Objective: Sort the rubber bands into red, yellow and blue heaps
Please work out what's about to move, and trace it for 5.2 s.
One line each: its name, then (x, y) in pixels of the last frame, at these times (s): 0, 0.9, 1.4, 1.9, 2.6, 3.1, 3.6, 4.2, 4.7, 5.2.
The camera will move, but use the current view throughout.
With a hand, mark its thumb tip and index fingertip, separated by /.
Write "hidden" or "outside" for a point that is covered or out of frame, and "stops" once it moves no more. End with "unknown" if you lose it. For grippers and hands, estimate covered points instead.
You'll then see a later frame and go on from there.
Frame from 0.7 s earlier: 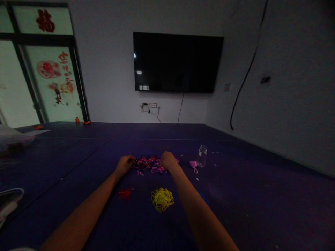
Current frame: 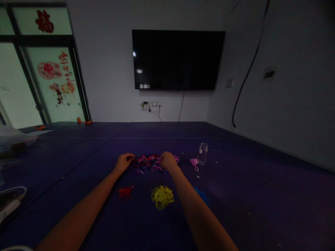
red rubber band: (134, 158) (136, 160) (131, 156) (128, 184) hidden hidden hidden hidden hidden hidden
red rubber band: hidden (159, 157) (158, 156) (157, 155) (128, 181) hidden hidden hidden hidden hidden
left hand: (133, 159)/(136, 157) (134, 161)/(137, 161) (131, 159)/(133, 158) (123, 185)/(129, 185) (121, 162)/(124, 162) (132, 159)/(132, 161) (130, 163)/(130, 166) (126, 163)/(126, 166) (128, 162)/(132, 163) (129, 163)/(130, 165)
right hand: (163, 162)/(160, 161) (164, 162)/(159, 159) (162, 160)/(157, 159) (160, 159)/(156, 158) (134, 182)/(126, 181) (160, 158)/(154, 156) (160, 161)/(155, 159) (159, 164)/(155, 162) (157, 169)/(153, 168) (157, 165)/(156, 165)

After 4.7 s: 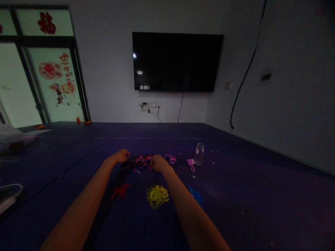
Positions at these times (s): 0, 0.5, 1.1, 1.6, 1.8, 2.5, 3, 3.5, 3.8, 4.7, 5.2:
small bunch of red rubber bands: (150, 165) (152, 162) (155, 158) (154, 156) (154, 156) (148, 155) (150, 155) (154, 156) (154, 156) (150, 155) (144, 156)
left hand: (125, 161)/(130, 162) (126, 163)/(127, 165) (124, 163)/(125, 165) (127, 160)/(128, 164) (130, 160)/(130, 163) (146, 154)/(146, 158) (134, 155)/(133, 158) (132, 160)/(136, 163) (139, 164)/(139, 166) (133, 158)/(137, 161) (141, 154)/(143, 154)
right hand: (154, 169)/(150, 167) (154, 165)/(153, 165) (157, 160)/(154, 159) (158, 159)/(152, 158) (158, 160)/(153, 158) (149, 159)/(147, 159) (150, 157)/(150, 158) (155, 158)/(155, 160) (155, 158)/(154, 159) (151, 158)/(150, 159) (147, 159)/(144, 160)

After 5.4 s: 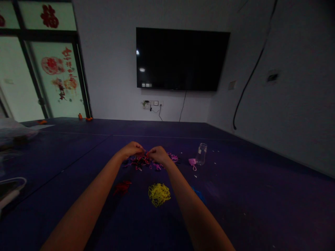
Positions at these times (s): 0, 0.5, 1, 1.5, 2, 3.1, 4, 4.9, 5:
small bunch of red rubber bands: (146, 153) (147, 154) (136, 162) (128, 173) hidden hidden hidden hidden hidden
left hand: (144, 152)/(145, 154) (147, 155)/(147, 156) (133, 164)/(136, 165) (126, 174)/(125, 171) (138, 156)/(141, 158) (141, 164)/(142, 165) (141, 162)/(143, 164) stops
right hand: (149, 156)/(147, 158) (147, 157)/(146, 158) (149, 149)/(149, 152) (156, 146)/(157, 149) (167, 159)/(164, 158) (165, 164)/(163, 161) (163, 161)/(160, 158) (162, 161)/(160, 161) (162, 162)/(160, 162)

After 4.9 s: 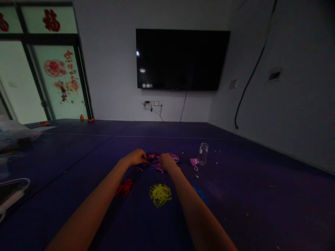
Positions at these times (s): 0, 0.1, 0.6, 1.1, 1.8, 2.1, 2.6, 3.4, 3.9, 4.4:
small bunch of red rubber bands: (146, 160) (146, 160) (146, 160) (150, 157) (152, 153) (150, 154) (130, 172) hidden hidden hidden
red rubber band: hidden hidden hidden hidden hidden hidden hidden hidden (154, 157) (144, 166)
left hand: (144, 163)/(145, 163) (144, 163)/(145, 163) (145, 162)/(145, 163) (150, 160)/(150, 161) (154, 157)/(153, 155) (150, 157)/(152, 156) (130, 174)/(129, 172) (131, 179)/(132, 178) (132, 167)/(129, 172) (129, 167)/(130, 170)
right hand: (163, 161)/(161, 162) (163, 162)/(161, 162) (163, 162)/(161, 163) (160, 161)/(159, 162) (154, 156)/(150, 155) (154, 156)/(150, 155) (162, 161)/(160, 160) (161, 160)/(161, 160) (158, 157)/(155, 158) (146, 166)/(143, 168)

